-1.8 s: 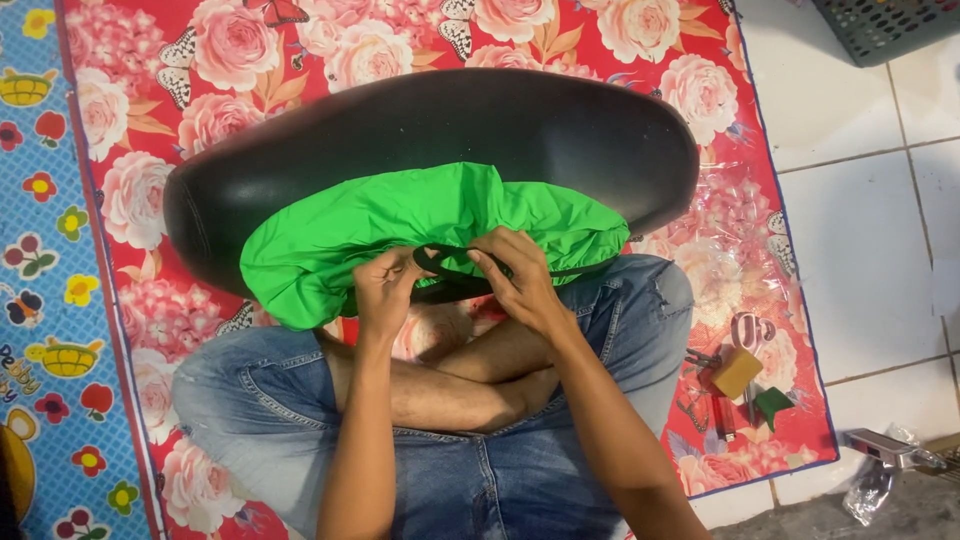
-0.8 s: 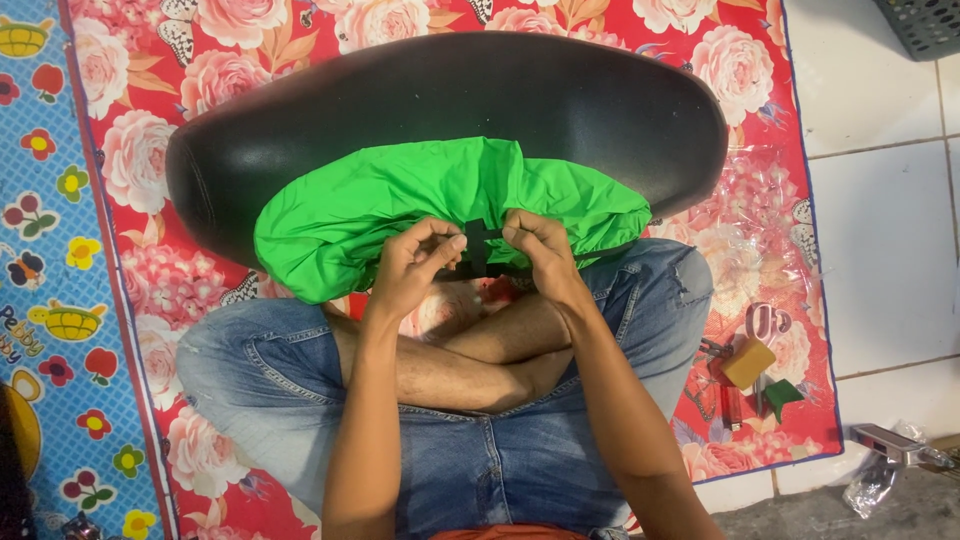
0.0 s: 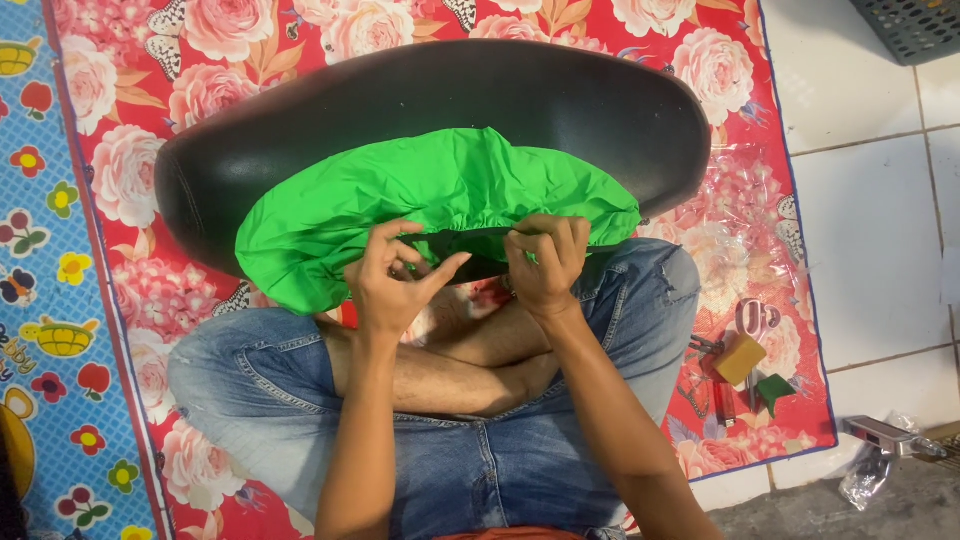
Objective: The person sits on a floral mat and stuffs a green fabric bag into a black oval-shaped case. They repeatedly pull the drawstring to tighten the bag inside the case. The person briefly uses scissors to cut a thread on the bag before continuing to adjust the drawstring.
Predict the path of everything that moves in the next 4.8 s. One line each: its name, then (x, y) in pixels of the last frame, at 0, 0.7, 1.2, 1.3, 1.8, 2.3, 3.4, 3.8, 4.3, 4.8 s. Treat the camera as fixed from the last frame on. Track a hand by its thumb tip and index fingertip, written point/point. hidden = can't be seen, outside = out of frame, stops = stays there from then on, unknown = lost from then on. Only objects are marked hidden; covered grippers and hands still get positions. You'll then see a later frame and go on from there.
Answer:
green fabric cover with black elastic edge: (432, 198) (427, 202) (432, 206) (433, 208) (430, 207) (432, 204) (399, 215) (404, 211) (397, 216) (381, 216)
left hand: (460, 254)/(418, 230) (409, 229)/(418, 229) (426, 234)/(428, 244) (420, 230)/(422, 249) (443, 245)/(441, 240) (417, 259)/(411, 238) (386, 242)/(395, 250) (410, 235)/(415, 237) (405, 236)/(413, 249) (428, 246)/(425, 239)
right hand: (520, 215)/(510, 244) (520, 205)/(509, 213) (526, 214)/(521, 226) (531, 209)/(528, 229) (528, 208)/(522, 218) (503, 224)/(502, 236) (539, 212)/(525, 224) (532, 211)/(529, 213) (523, 222)/(522, 238) (505, 233)/(501, 229)

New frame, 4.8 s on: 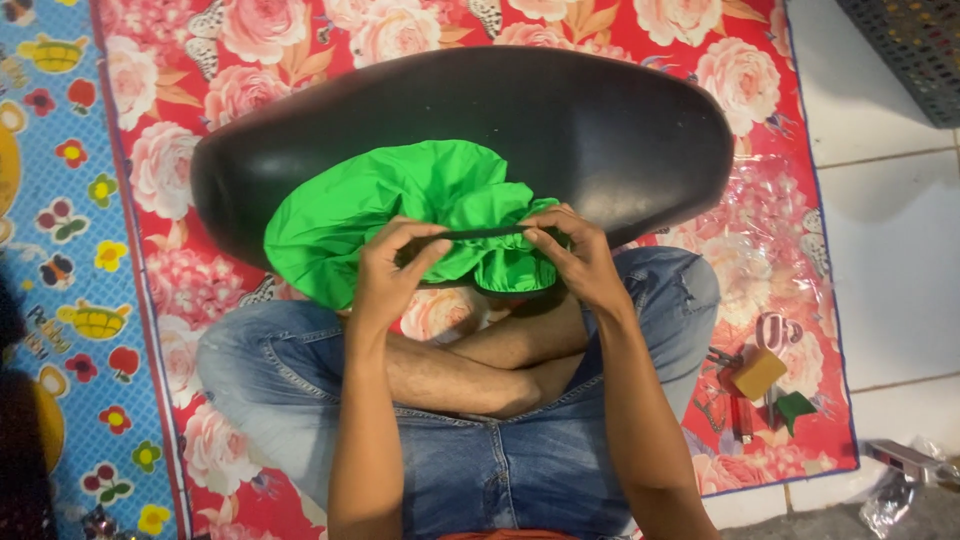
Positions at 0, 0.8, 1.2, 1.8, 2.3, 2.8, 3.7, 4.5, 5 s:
left hand: (451, 241)/(449, 235) (482, 258)/(483, 248) (438, 233)/(437, 233) (398, 223)/(399, 230) (411, 217)/(411, 225) (418, 219)/(419, 223) (436, 232)/(437, 241) (490, 249)/(482, 241) (418, 231)/(421, 241)
right hand: (528, 233)/(524, 230) (511, 229)/(502, 243) (532, 227)/(522, 234) (577, 195)/(574, 204) (576, 193)/(574, 202) (573, 200)/(572, 204) (551, 219)/(544, 231) (530, 236)/(530, 254) (532, 225)/(531, 238)

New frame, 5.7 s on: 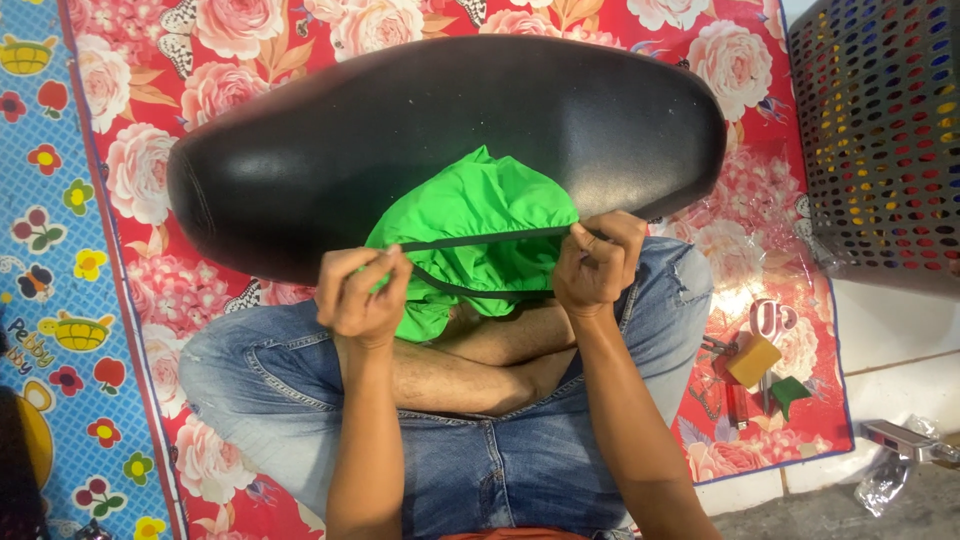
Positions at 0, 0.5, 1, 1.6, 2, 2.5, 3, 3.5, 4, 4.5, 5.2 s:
green fabric cover with black elastic edge: (474, 237) (471, 239) (466, 241) (471, 245) (471, 247) (482, 238) (470, 247) (501, 231) (461, 234) (468, 236) (497, 235)
left hand: (389, 239)/(398, 250) (412, 226)/(418, 221) (417, 241)/(417, 242) (420, 238)/(412, 230) (407, 234)/(413, 224) (475, 256)/(452, 239) (426, 238)/(426, 244) (415, 264)/(422, 280) (385, 227)/(383, 235) (394, 229)/(395, 230) (386, 222)/(391, 233)
right hand: (582, 217)/(576, 229) (534, 211)/(530, 207) (538, 210)/(536, 239) (531, 224)/(528, 235) (515, 233)/(515, 226) (534, 218)/(533, 233) (522, 229)/(517, 243) (588, 261)/(576, 246) (508, 230)/(503, 239) (519, 223)/(517, 224) (589, 191)/(585, 197)

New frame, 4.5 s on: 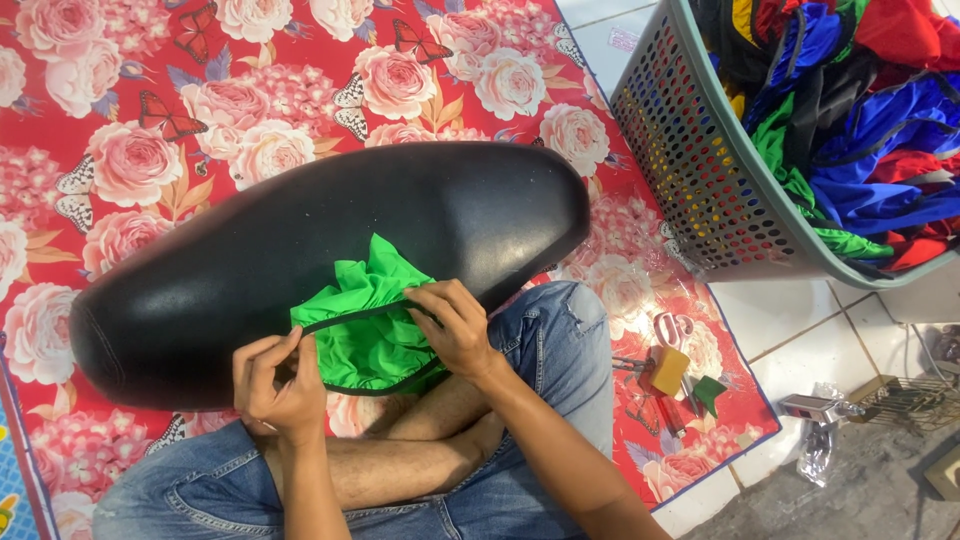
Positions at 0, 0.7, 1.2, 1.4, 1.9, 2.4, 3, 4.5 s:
green fabric cover with black elastic edge: (367, 318) (392, 312) (392, 310) (390, 310) (395, 323) (398, 316) (374, 321) (367, 311)
left hand: (300, 328)/(298, 328) (288, 323)/(294, 332) (295, 324)/(297, 333) (297, 324)/(300, 332) (333, 333)/(339, 342) (316, 322)/(324, 336) (301, 320)/(301, 311) (375, 312)/(378, 316)
right hand: (410, 297)/(405, 298) (461, 257)/(458, 263) (459, 259)/(457, 264) (458, 261)/(456, 265) (427, 304)/(425, 303) (452, 272)/(452, 278) (414, 309)/(414, 290) (401, 347)/(411, 336)

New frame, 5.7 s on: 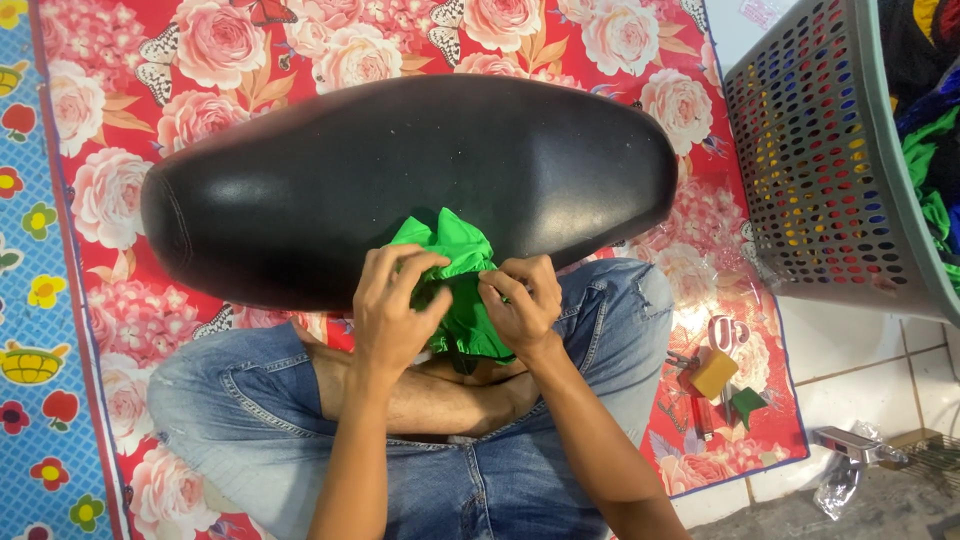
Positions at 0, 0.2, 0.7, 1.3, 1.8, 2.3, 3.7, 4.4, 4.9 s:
green fabric cover with black elastic edge: (453, 282) (452, 281) (442, 268) (464, 249) (475, 249) (475, 253) (490, 254) (457, 266) (457, 266)
left hand: (447, 281)/(443, 262) (429, 263)/(437, 254) (358, 271)/(365, 275) (357, 240)/(361, 241) (398, 242)/(396, 241) (389, 245)/(393, 268) (454, 259)/(458, 265) (385, 250)/(396, 251) (371, 250)/(380, 252)
right hand: (488, 259)/(481, 273) (495, 248)/(486, 261) (549, 241)/(538, 260) (565, 216)/(557, 236) (537, 219)/(538, 227) (522, 233)/(523, 251) (485, 269)/(484, 274) (475, 255)/(477, 254) (543, 235)/(530, 250)

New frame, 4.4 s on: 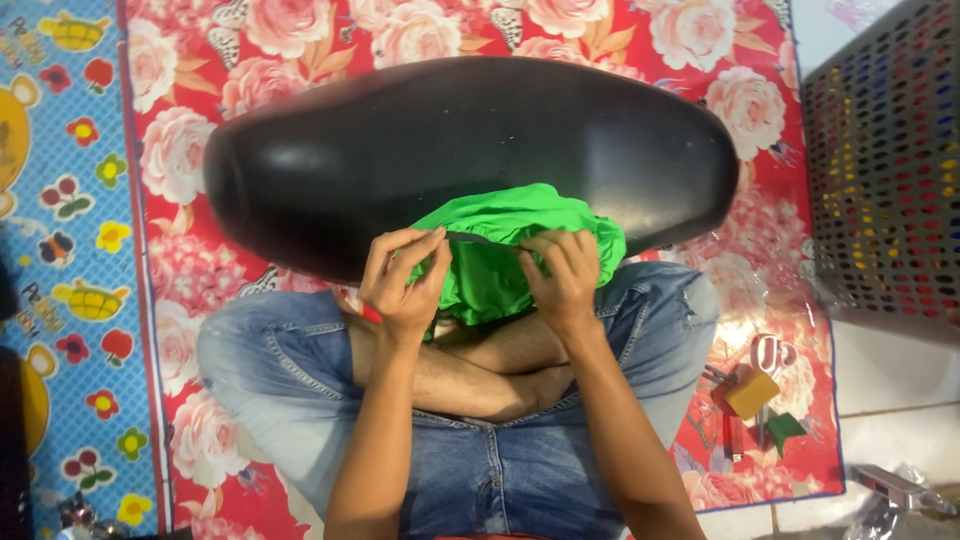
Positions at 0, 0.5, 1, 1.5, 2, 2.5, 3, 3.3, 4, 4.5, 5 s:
green fabric cover with black elastic edge: (502, 252) (502, 252) (512, 249) (506, 246) (501, 254) (500, 257) (497, 230) (500, 230) (505, 233) stops
left hand: (434, 228)/(446, 229) (420, 226)/(429, 230) (412, 221)/(425, 228) (414, 220)/(424, 226) (445, 230)/(446, 225) (415, 213)/(425, 221) (439, 172)/(445, 159) (418, 191)/(439, 176) (452, 197)/(447, 198) (446, 197)/(451, 205) (460, 211)/(464, 199)
right hand: (521, 243)/(524, 242) (592, 230)/(578, 243) (641, 206)/(631, 235) (631, 207)/(623, 232) (550, 250)/(555, 243) (589, 214)/(580, 228) (541, 225)/(542, 232) (506, 238)/(504, 213) (505, 231)/(506, 227) (521, 230)/(521, 232) (533, 223)/(534, 224)

